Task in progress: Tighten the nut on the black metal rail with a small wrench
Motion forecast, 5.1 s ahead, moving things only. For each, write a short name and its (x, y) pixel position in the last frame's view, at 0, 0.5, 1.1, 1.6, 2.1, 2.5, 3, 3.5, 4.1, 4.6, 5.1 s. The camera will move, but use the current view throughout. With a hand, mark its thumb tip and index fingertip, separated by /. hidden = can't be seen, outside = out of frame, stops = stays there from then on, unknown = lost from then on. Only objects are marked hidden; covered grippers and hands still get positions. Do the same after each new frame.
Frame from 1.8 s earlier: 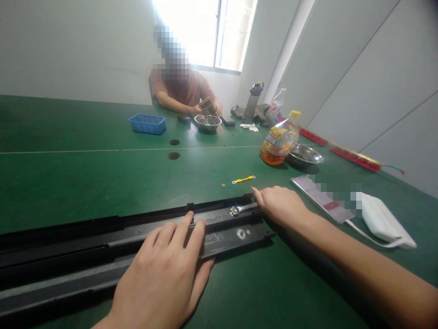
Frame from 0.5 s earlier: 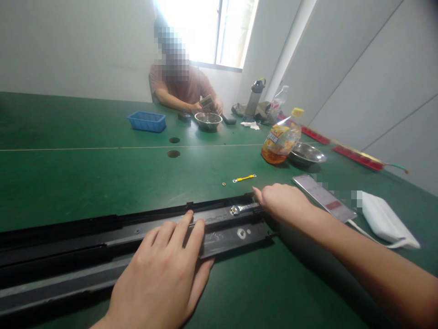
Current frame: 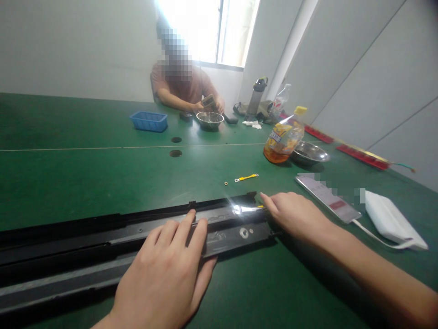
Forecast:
right hand: (263, 198)/(275, 218) (267, 195)/(265, 195) (266, 191)/(274, 205) (277, 207)/(278, 210) (267, 194)/(280, 210) (263, 192)/(270, 210) (261, 190)/(267, 206) (261, 191)/(267, 203) (258, 190)/(264, 202) (259, 192)/(268, 205) (257, 188)/(266, 202)

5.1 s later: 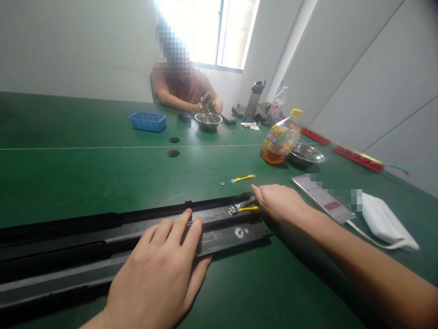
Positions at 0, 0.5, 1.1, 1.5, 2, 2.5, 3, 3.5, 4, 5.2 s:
right hand: (253, 188)/(262, 203) (254, 191)/(265, 206) (252, 185)/(263, 200) (255, 192)/(266, 209) (252, 191)/(259, 198) (252, 191)/(257, 192) (252, 190)/(257, 191) (253, 191)/(258, 195) (255, 188)/(260, 190) (260, 201)/(262, 207)

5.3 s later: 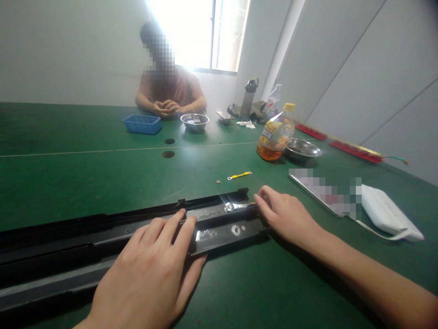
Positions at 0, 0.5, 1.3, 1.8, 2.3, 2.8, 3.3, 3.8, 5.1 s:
right hand: (256, 197)/(259, 203) (257, 197)/(258, 203) (256, 197)/(259, 204) (258, 196)/(259, 203) (257, 187)/(262, 194) (261, 194)/(270, 211) (257, 194)/(275, 215) (244, 196)/(250, 203) (249, 198)/(243, 203)

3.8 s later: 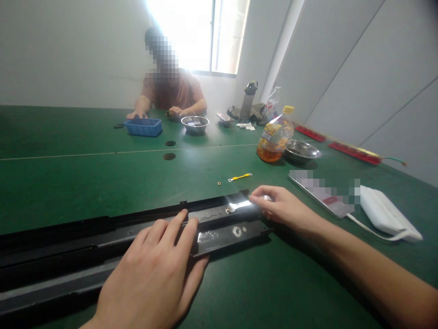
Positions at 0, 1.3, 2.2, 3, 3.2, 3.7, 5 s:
right hand: (245, 198)/(251, 204) (249, 200)/(244, 204) stops

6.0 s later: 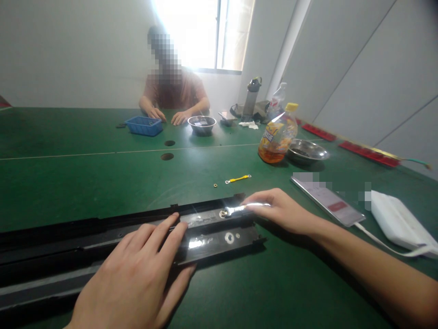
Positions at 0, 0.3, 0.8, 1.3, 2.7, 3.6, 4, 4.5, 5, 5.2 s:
right hand: (246, 208)/(239, 210) (246, 207)/(241, 209) (245, 207)/(240, 209) (246, 207)/(241, 210) (246, 207)/(241, 210) (245, 207)/(240, 209) (267, 175)/(244, 207) stops

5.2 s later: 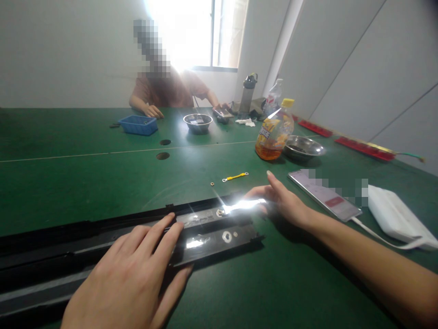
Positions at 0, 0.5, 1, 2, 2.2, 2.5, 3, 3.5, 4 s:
right hand: (266, 171)/(241, 207) (265, 171)/(241, 206) (246, 196)/(247, 197) (242, 207)/(234, 208) (240, 206)/(234, 209) (243, 205)/(236, 207) stops

